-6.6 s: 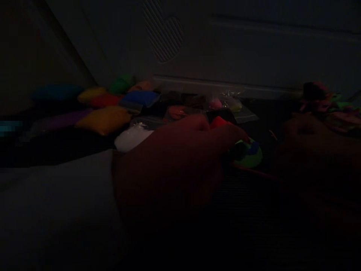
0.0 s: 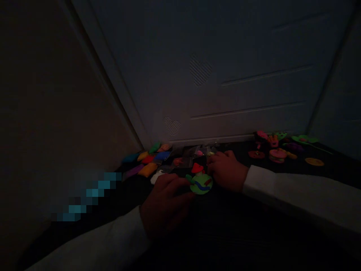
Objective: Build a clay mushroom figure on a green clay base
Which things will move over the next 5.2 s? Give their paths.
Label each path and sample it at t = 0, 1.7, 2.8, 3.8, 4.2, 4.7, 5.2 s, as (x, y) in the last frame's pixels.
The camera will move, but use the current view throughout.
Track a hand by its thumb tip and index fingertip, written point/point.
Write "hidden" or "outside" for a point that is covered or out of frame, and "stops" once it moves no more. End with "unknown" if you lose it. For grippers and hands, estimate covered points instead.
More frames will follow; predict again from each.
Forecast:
green clay base with red mushroom figure: (201, 183) (201, 183) (201, 188) stops
thin pink sculpting tool: hidden hidden (219, 169) (210, 171) (208, 171) stops
right hand: (209, 174)/(209, 165) (217, 182)/(219, 174) (224, 174)/(227, 168) (204, 203)/(201, 193) (203, 204)/(201, 195) (200, 206)/(193, 195) (200, 204)/(193, 192)

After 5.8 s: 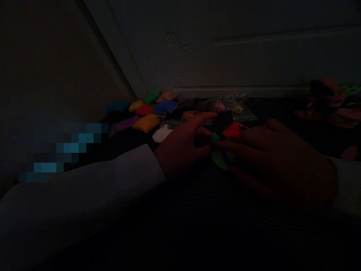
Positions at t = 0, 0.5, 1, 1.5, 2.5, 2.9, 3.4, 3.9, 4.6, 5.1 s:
right hand: (234, 169)/(219, 149) (235, 169)/(218, 148) (235, 167)/(219, 145) (236, 171)/(222, 158) (234, 173)/(219, 157) (235, 172)/(219, 156) (235, 171)/(218, 156) (234, 171)/(218, 157) (236, 171)/(225, 160) (235, 171)/(221, 159)

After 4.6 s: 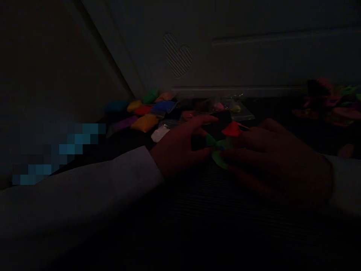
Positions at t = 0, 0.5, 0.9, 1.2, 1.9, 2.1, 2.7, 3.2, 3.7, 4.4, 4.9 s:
left hand: (214, 151)/(217, 121) (214, 150)/(218, 121) (212, 150)/(217, 123) (213, 149)/(217, 122) (212, 149)/(215, 122) (212, 149)/(215, 123) (211, 149)/(214, 121) (212, 149)/(215, 121) (213, 149)/(216, 121) (210, 141)/(212, 113) (210, 142)/(215, 115)
right hand: (235, 170)/(223, 159) (233, 170)/(220, 158) (230, 169)/(218, 158) (230, 171)/(218, 156) (228, 169)/(217, 155) (228, 169)/(217, 154) (228, 169)/(218, 155) (229, 170)/(217, 155) (230, 170)/(218, 154) (230, 166)/(218, 142) (230, 166)/(218, 144)

